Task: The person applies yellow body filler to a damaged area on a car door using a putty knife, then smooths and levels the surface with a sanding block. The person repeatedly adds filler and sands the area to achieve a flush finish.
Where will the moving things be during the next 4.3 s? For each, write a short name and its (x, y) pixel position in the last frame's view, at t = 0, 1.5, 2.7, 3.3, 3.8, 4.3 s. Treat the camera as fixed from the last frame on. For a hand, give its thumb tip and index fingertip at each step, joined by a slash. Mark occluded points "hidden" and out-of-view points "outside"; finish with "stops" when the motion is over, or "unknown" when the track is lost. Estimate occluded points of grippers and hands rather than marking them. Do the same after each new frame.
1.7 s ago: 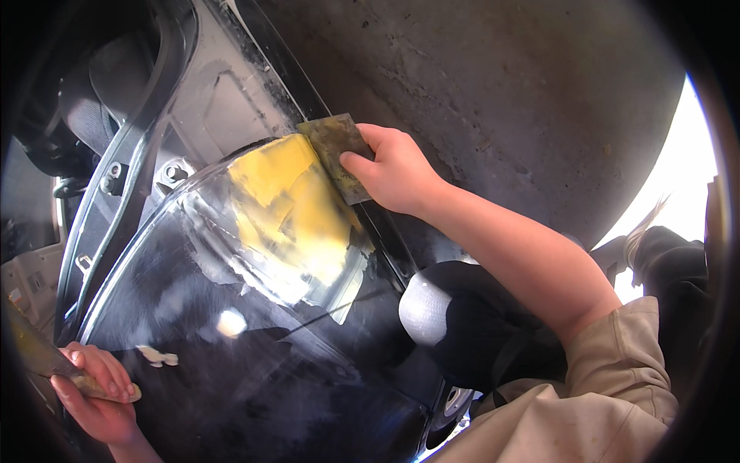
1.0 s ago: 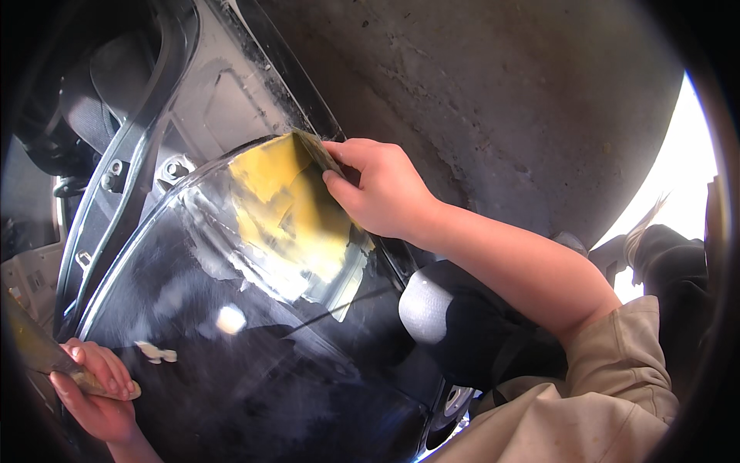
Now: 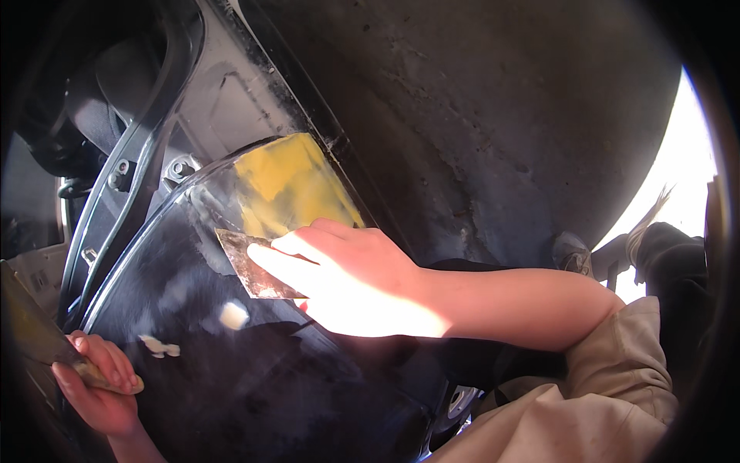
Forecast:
rectangular metal filler spreader: (266, 266) (250, 222) (235, 283) (364, 167) (359, 182) (337, 197)
wide putty knife with wooden handle: (44, 343) (43, 341) (99, 301) (40, 311) (43, 321) hidden
left hand: (52, 358)/(82, 338) (53, 360)/(85, 339) (84, 357)/(141, 354) (42, 338)/(73, 322) (44, 343)/(73, 324) unknown
right hand: (310, 298)/(265, 248) (292, 258)/(250, 211) (309, 272)/(218, 272) (371, 168)/(360, 151) (363, 186)/(349, 170) (348, 215)/(324, 179)

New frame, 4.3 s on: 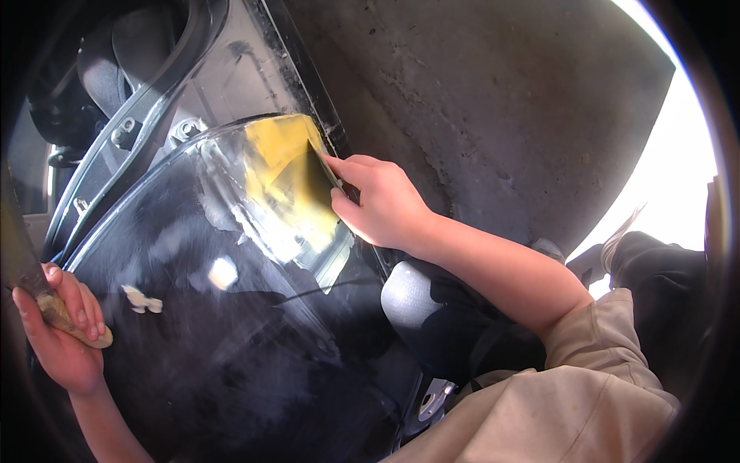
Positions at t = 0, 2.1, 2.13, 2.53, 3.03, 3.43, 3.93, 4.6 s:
rectangular metal filler spreader: (331, 178) (368, 122) (370, 137) (360, 181) (349, 190) (329, 210) (302, 257) (316, 73)
wide putty knife with wooden handle: hidden (20, 245) (15, 257) (26, 324) (29, 319) (29, 319) (30, 318) (167, 300)
right hand: (339, 195)/(320, 161) (375, 120)/(367, 113) (374, 136)/(368, 130) (370, 186)/(360, 177) (360, 198)/(343, 175) (340, 233)/(323, 199) (315, 295)/(299, 240) (342, 205)/(309, 55)

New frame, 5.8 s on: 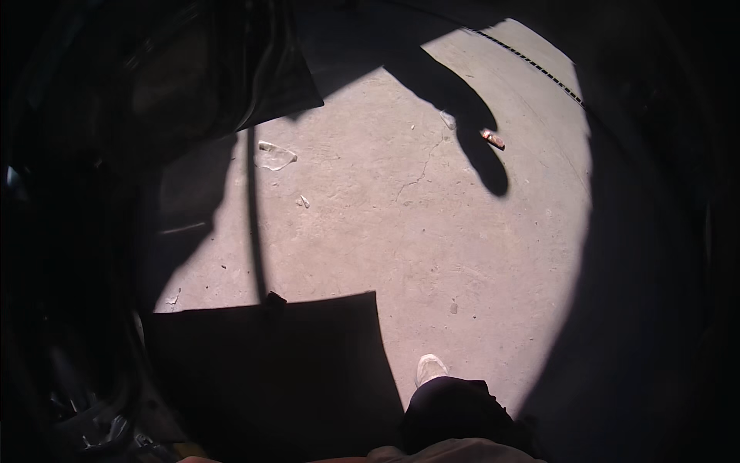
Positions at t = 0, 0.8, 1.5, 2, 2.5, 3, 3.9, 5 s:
rectangular metal filler spreader: outside (171, 450) (170, 444) outside (207, 434) (188, 445) outside outside
wide putty knife with wooden handle: (133, 462) (133, 445) (138, 445) (128, 434) hidden hidden hidden hidden
right hand: outside outside/(163, 449) (197, 462)/(160, 444) (196, 462)/(170, 452) (208, 431)/(199, 425) (192, 449)/(180, 442) outside/(180, 462) outside

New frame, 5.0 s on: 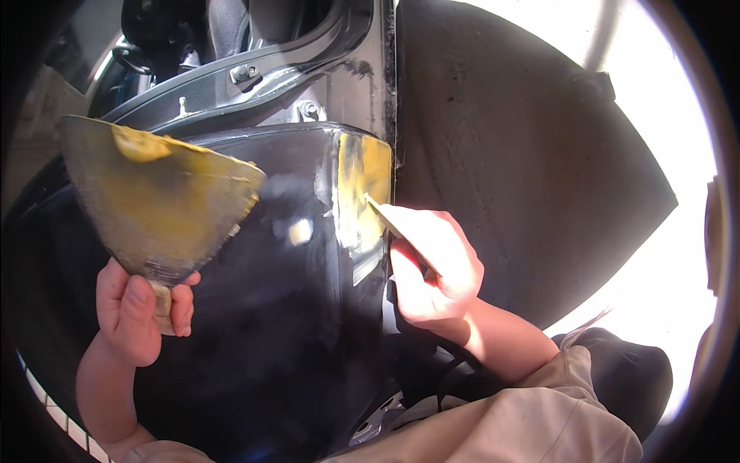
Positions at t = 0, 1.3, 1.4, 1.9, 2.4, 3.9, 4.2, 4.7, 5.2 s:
rectangular metal filler spreader: (402, 236) (251, 277) (233, 295) (247, 267) (419, 147) (359, 181) (363, 227) (356, 285) (379, 172)
wide putty knife with wooden handle: (162, 208) (182, 231) (181, 218) (174, 211) (64, 159) (83, 195) (88, 198) (87, 205) (95, 186)
left hand: (133, 283)/(177, 260) (229, 308)/(232, 290) (232, 309)/(237, 287) (197, 293)/(200, 273) (100, 228)/(112, 220) (101, 239)/(123, 248) (102, 236)/(122, 252) (103, 233)/(123, 256) (115, 225)/(132, 234)
right hand: (394, 248)/(388, 221) (251, 321)/(182, 287) (231, 335)/(150, 320) (309, 281)/(217, 250) (417, 145)/(409, 125) (374, 195)/(353, 164) (360, 234)/(347, 213) (359, 290)/(344, 279) (388, 189)/(369, 160)

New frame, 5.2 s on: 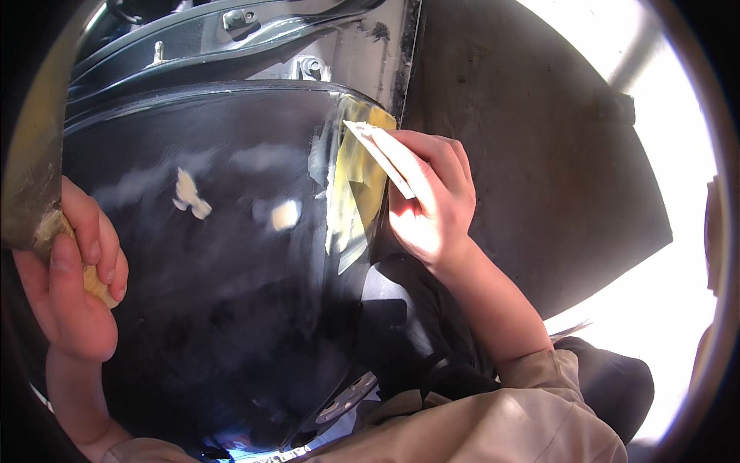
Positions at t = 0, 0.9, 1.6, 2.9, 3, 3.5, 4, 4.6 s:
rectangular metal filler spreader: (384, 155) (339, 209) (348, 165) (343, 233) (319, 264) (353, 303) (529, 324) (552, 163)
wide putty knife with wooden handle: (35, 174) (40, 182) (43, 185) (47, 194) (21, 215) (33, 158) (275, 254) (167, 144)
left hand: (57, 223)/(79, 230) (56, 226)/(87, 250) (46, 247)/(91, 257) (48, 253)/(91, 258) (46, 246)/(90, 254) (29, 241)/(98, 187) (210, 330)/(225, 339) (154, 277)/(194, 269)
right hand: (390, 175)/(376, 141) (342, 225)/(318, 196) (355, 192)/(332, 148) (354, 246)/(331, 215) (354, 260)/(328, 234) (366, 301)/(351, 278) (451, 332)/(522, 311) (496, 219)/(509, 156)

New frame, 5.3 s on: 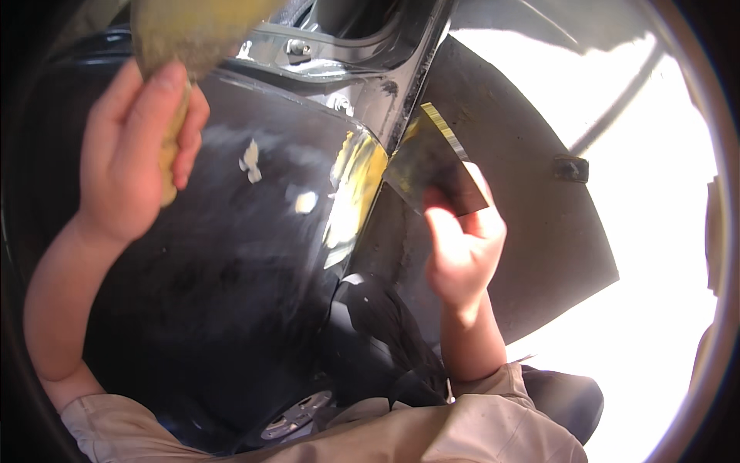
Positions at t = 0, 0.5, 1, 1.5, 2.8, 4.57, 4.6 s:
rectangular metal filler spreader: (436, 162) (429, 76) (387, 177) (369, 164) (371, 144) (539, 75) (535, 88)
wide putty knife with wooden handle: (191, 35) hidden hidden hidden hidden (449, 133) (457, 175)
left hand: (175, 68)/(204, 86) outside/(180, 24) (257, 163)/(267, 182) (287, 161)/(296, 178) (296, 146)/(308, 161) (431, 200)/(463, 234) (440, 231)/(466, 257)
right hand: (433, 198)/(438, 150) (427, 90)/(431, 47) (382, 202)/(369, 198) (363, 186)/(347, 187) (362, 169)/(348, 165) (548, 104)/(525, 57) (554, 119)/(530, 69)

